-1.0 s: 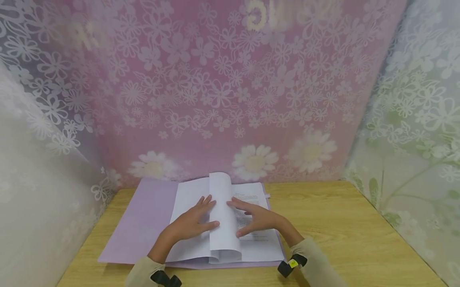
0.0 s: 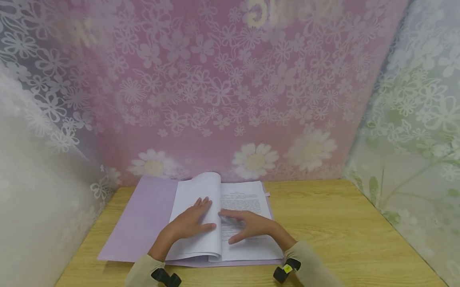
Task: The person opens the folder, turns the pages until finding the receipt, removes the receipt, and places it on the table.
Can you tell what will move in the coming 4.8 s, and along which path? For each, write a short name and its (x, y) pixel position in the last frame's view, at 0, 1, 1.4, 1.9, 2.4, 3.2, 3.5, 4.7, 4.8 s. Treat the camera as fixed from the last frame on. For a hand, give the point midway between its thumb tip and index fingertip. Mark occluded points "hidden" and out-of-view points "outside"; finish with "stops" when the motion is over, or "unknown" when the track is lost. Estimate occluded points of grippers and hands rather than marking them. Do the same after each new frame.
white printed page: (198, 215) (192, 218) (189, 221) stops
left hand: (219, 212) (217, 220) (214, 221) (211, 223) stops
right hand: (229, 226) (226, 231) (228, 225) (250, 196) (264, 192) (264, 193) (263, 190) (265, 195) (262, 197)

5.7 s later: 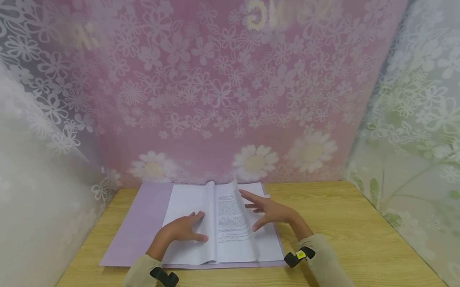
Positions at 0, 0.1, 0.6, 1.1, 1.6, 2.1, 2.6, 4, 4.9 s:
white page with dense text: (237, 221) (239, 219) (232, 218) (227, 219) (222, 220) (215, 220) (206, 219) (190, 222) (189, 223)
right hand: (250, 208) (248, 210) (242, 216) (237, 220) (233, 222) (230, 218) (228, 218) (224, 227) (255, 193)

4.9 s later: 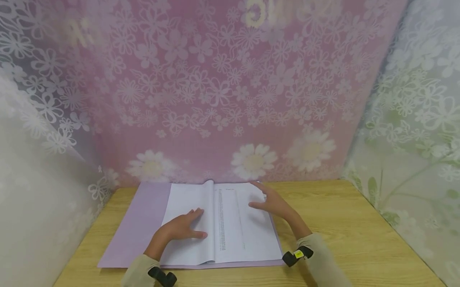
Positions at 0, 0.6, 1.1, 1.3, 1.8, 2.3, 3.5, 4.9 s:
right hand: (254, 192) (262, 195) (263, 190) (262, 188) (262, 186) (261, 187) (259, 183) (264, 189)

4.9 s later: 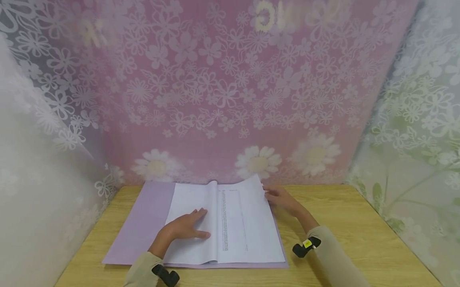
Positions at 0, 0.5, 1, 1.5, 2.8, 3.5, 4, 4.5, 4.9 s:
white page with printed chart: (245, 220) (244, 219) (241, 219) (235, 217) (211, 219) (200, 218) (195, 220) stops
right hand: (268, 191) (267, 205) (255, 212) (246, 215) (234, 222) (228, 225) (225, 230) (233, 214) (248, 197)

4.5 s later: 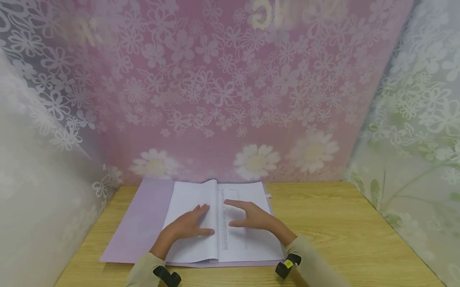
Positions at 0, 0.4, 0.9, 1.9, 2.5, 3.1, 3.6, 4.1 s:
right hand: (232, 212) (247, 195) (261, 190) (266, 192) (267, 188) (265, 196) (258, 202) (247, 207)

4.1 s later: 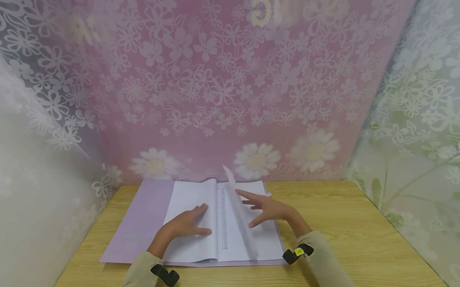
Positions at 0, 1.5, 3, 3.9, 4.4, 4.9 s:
white page with printed chart: (238, 215) (217, 217) (196, 218) (192, 220) stops
right hand: (247, 207) (232, 216) (225, 225) (250, 195) (262, 191) (266, 194)

